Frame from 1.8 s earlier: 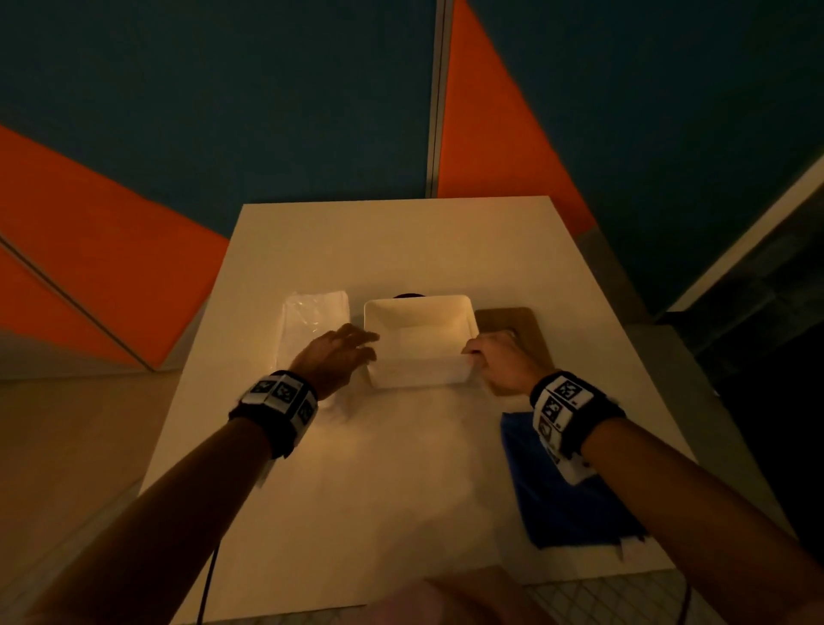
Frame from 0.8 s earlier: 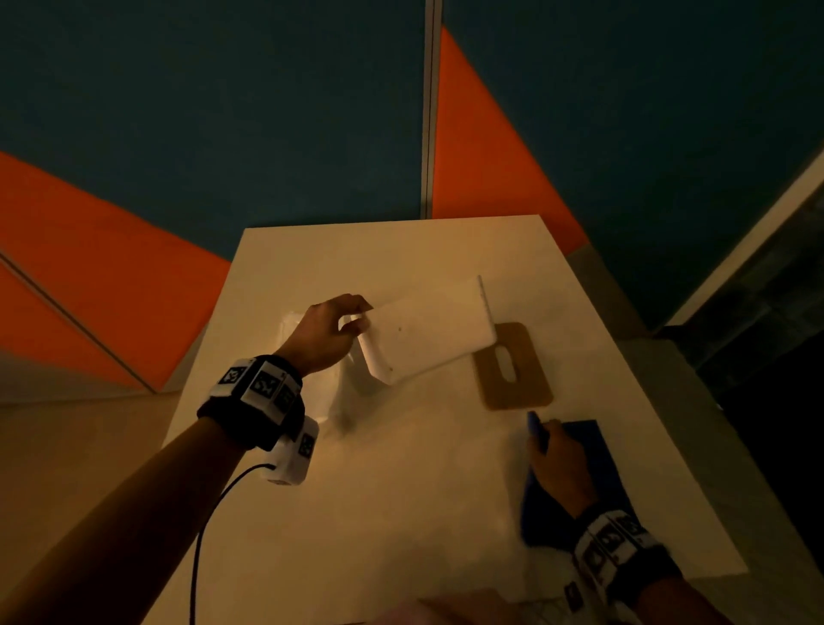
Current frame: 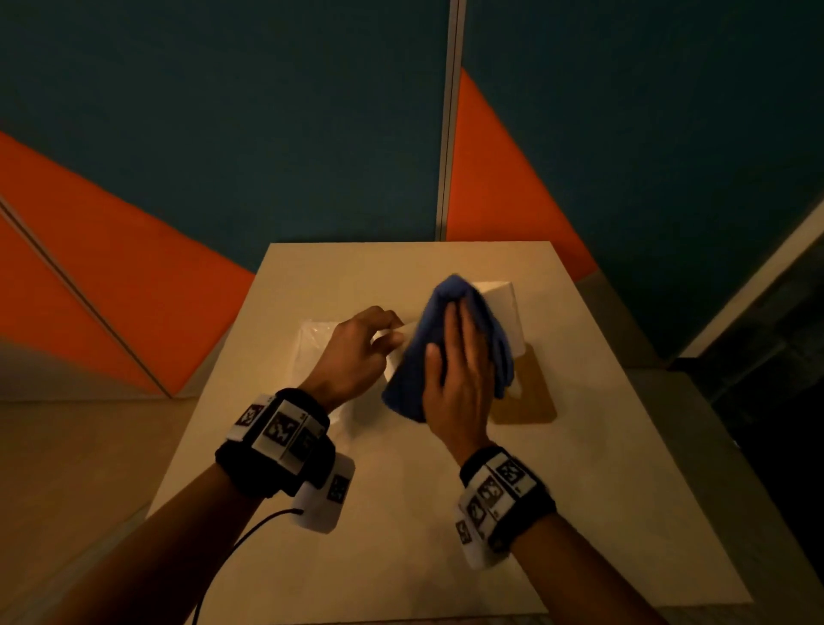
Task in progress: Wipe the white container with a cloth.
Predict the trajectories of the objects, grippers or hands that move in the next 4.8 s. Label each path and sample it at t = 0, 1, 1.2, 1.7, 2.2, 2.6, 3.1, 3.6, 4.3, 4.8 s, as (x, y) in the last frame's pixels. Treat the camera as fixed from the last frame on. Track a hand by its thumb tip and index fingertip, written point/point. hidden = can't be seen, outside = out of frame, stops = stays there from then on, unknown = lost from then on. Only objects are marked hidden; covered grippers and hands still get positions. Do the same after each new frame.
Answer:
white rectangular container: (489, 316) (450, 339) (454, 334) (441, 299) (452, 329) (456, 304) (445, 292) (444, 318) (424, 272) (447, 297)
blue cloth: (444, 345) (527, 369) (509, 371) (522, 313) (532, 346) (505, 348) (512, 299) (541, 344) (492, 351) (532, 293)
left hand: (392, 331)/(399, 334) (374, 321)/(389, 317) (440, 395)/(425, 300) (462, 350)/(438, 291) (449, 376)/(415, 282) (452, 391)/(443, 274) (457, 346)/(425, 284) (419, 383)/(393, 293) (454, 350)/(457, 281) (443, 374)/(437, 280)
right hand: (435, 340)/(452, 305) (517, 291)/(502, 308) (495, 297)/(488, 317) (476, 317)/(507, 285) (508, 247)/(458, 262) (477, 282)/(471, 263) (461, 295)/(498, 262) (517, 246)/(496, 271) (490, 268)/(470, 282) (500, 267)/(521, 238)

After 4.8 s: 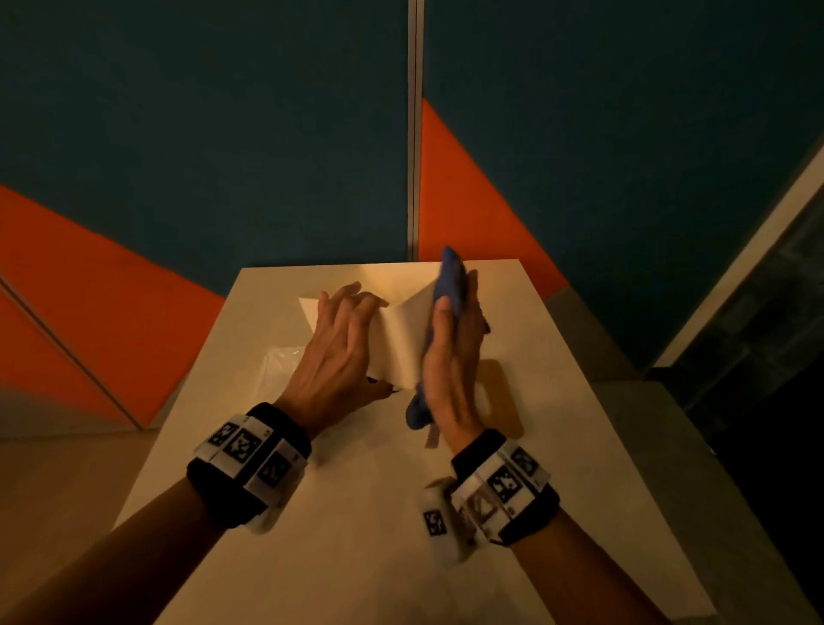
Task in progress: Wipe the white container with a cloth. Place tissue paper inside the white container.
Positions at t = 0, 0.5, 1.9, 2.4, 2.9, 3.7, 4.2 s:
white rectangular container: (393, 322) (391, 345) (396, 348) (382, 382) (380, 381) (345, 385) (345, 385)
blue cloth: (444, 322) (462, 390) (457, 403) (443, 424) (447, 425) (482, 509) (467, 504)
clear plastic tissue wrapper: (279, 371) (279, 371) (279, 371) (279, 371) (279, 371) (279, 371) (190, 376)
left hand: (397, 398)/(385, 305) (372, 413)/(360, 334) (327, 381)/(323, 328) (337, 387)/(339, 393) (337, 383)/(336, 395) (305, 415)/(293, 400) (245, 423)/(228, 419)
right hand: (440, 292)/(466, 262) (440, 266)/(405, 289) (453, 314)/(438, 337) (431, 366)/(432, 380) (455, 370)/(457, 367) (401, 478)/(433, 453) (284, 359)/(277, 363)

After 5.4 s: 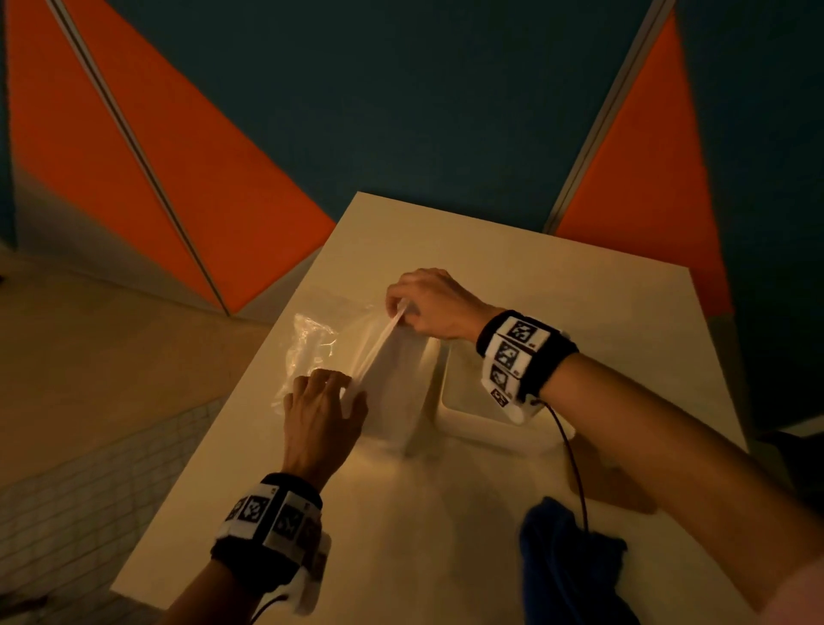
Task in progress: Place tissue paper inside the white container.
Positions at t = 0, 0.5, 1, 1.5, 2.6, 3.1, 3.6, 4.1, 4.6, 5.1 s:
stack of white tissues: (386, 361) (374, 349) (410, 346) (526, 379) (535, 392) (531, 401) (521, 402) stops
stack of white tissues: hidden hidden (404, 367) (404, 367) (404, 367) (404, 367) (404, 367) (404, 367) (383, 392) (389, 386)
left hand: (364, 394)/(350, 383) (346, 393)/(331, 371) (369, 353)/(372, 327) (464, 360)/(456, 316) (512, 402)/(489, 410) (523, 417)/(480, 429) (373, 383)/(361, 369) (361, 405)/(345, 399) (365, 401)/(353, 387) (372, 397)/(354, 383)
right hand: (402, 316)/(389, 311) (418, 328)/(415, 280) (448, 321)/(438, 288) (552, 370)/(555, 363) (516, 404)/(528, 411) (520, 414)/(538, 420) (458, 350)/(457, 350) (353, 378)/(351, 369) (367, 358)/(359, 361) (372, 369)/(366, 364)

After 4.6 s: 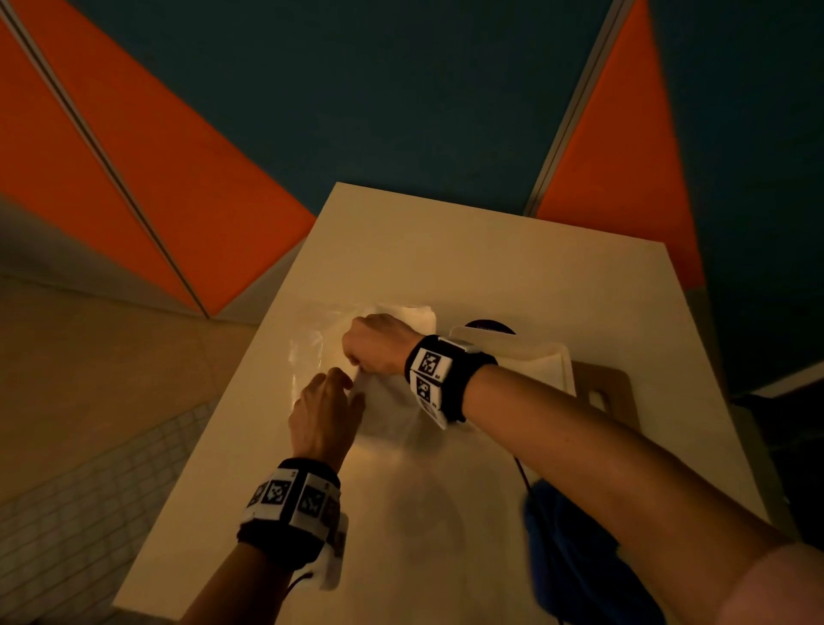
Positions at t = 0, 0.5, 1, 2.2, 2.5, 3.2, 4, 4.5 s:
stack of white tissues: (384, 380) (390, 373) (374, 352) (486, 348) (552, 376) (561, 371) (591, 381) (613, 389)
left hand: (362, 392)/(348, 380) (369, 387)/(349, 375) (325, 377)/(317, 363) (384, 327)/(385, 284) (500, 357)/(473, 338) (475, 371)/(460, 343) (483, 348)/(479, 336) (464, 327)/(464, 329)
right hand: (361, 349)/(353, 352) (367, 360)/(361, 355) (403, 321)/(405, 299) (518, 327)/(527, 319) (580, 353)/(582, 352) (564, 392)/(578, 362) (591, 379)/(598, 354) (594, 376)/(603, 350)

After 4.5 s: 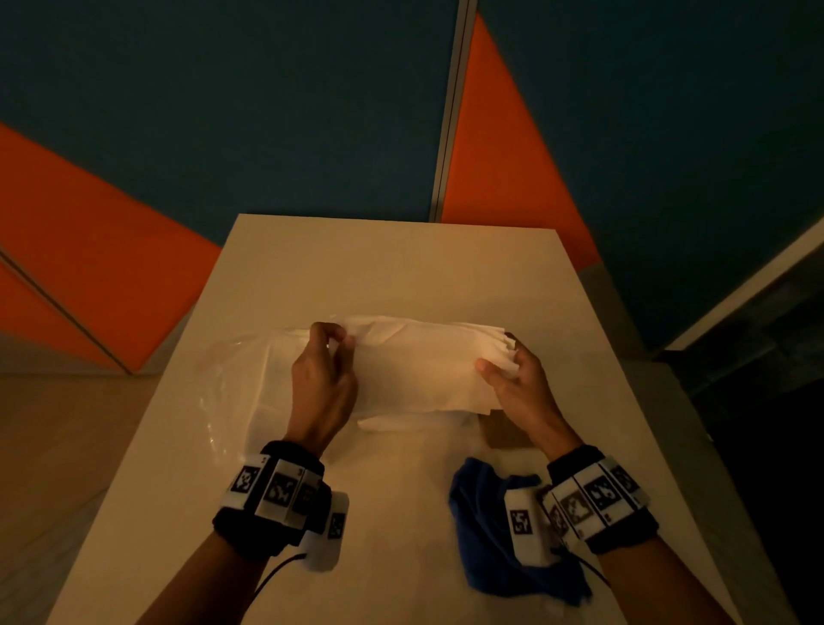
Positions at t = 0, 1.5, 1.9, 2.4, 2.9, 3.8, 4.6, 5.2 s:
stack of white tissues: (422, 366) (412, 366) (407, 372) (365, 377) stops
stack of white tissues: (274, 393) (274, 393) (274, 393) (274, 393) (274, 393) (245, 376) (109, 407) (189, 342)
left hand: (348, 335)/(347, 337) (413, 386)/(383, 400) (416, 390)/(390, 388) (307, 379)/(302, 365) (266, 432)/(255, 428) (266, 425)/(254, 414) (157, 426)/(154, 419) (214, 326)/(173, 294)
right hand: (479, 359)/(487, 334) (435, 384)/(437, 381) (435, 390)/(440, 387) (411, 363)/(411, 367) (255, 405)/(252, 394) (294, 380)/(278, 369) (291, 380)/(300, 368) (350, 313)/(354, 297)

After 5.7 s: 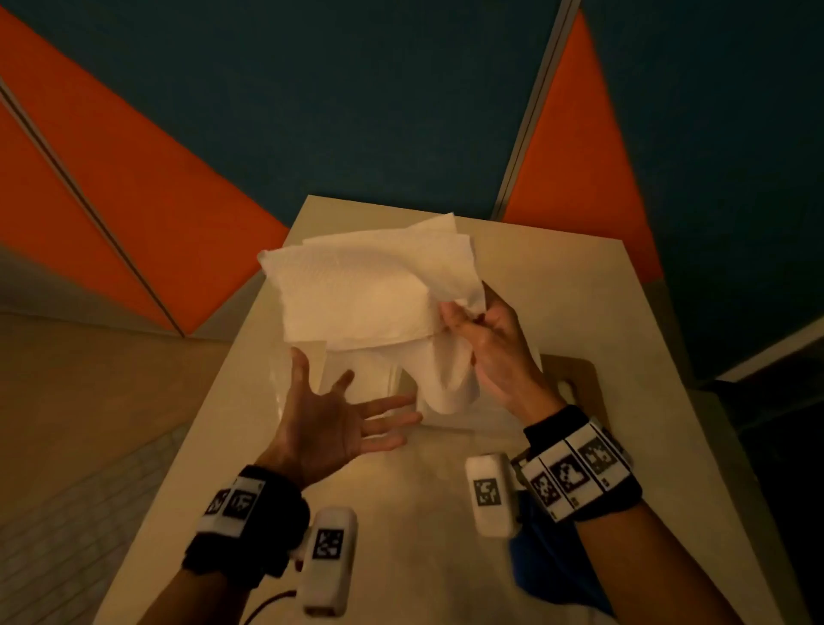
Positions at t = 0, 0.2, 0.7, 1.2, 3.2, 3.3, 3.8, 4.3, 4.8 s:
stack of white tissues: (380, 296) (367, 332) (408, 370) (484, 348) (499, 375) (503, 375) (492, 368) stops
left hand: (305, 344)/(361, 360) (319, 352)/(373, 366) (356, 367)/(354, 352) (420, 352)/(411, 329) (450, 375)/(445, 381) (456, 377)/(449, 380) (395, 339)/(396, 328) (347, 368)/(324, 366) (340, 388)/(332, 385)
right hand: (437, 301)/(436, 284) (450, 328)/(437, 309) (461, 383)/(459, 360) (512, 381)/(535, 347) (516, 389)/(513, 385) (519, 384)/(514, 381) (497, 375)/(486, 368) (377, 380)/(368, 372) (336, 372)/(331, 364)

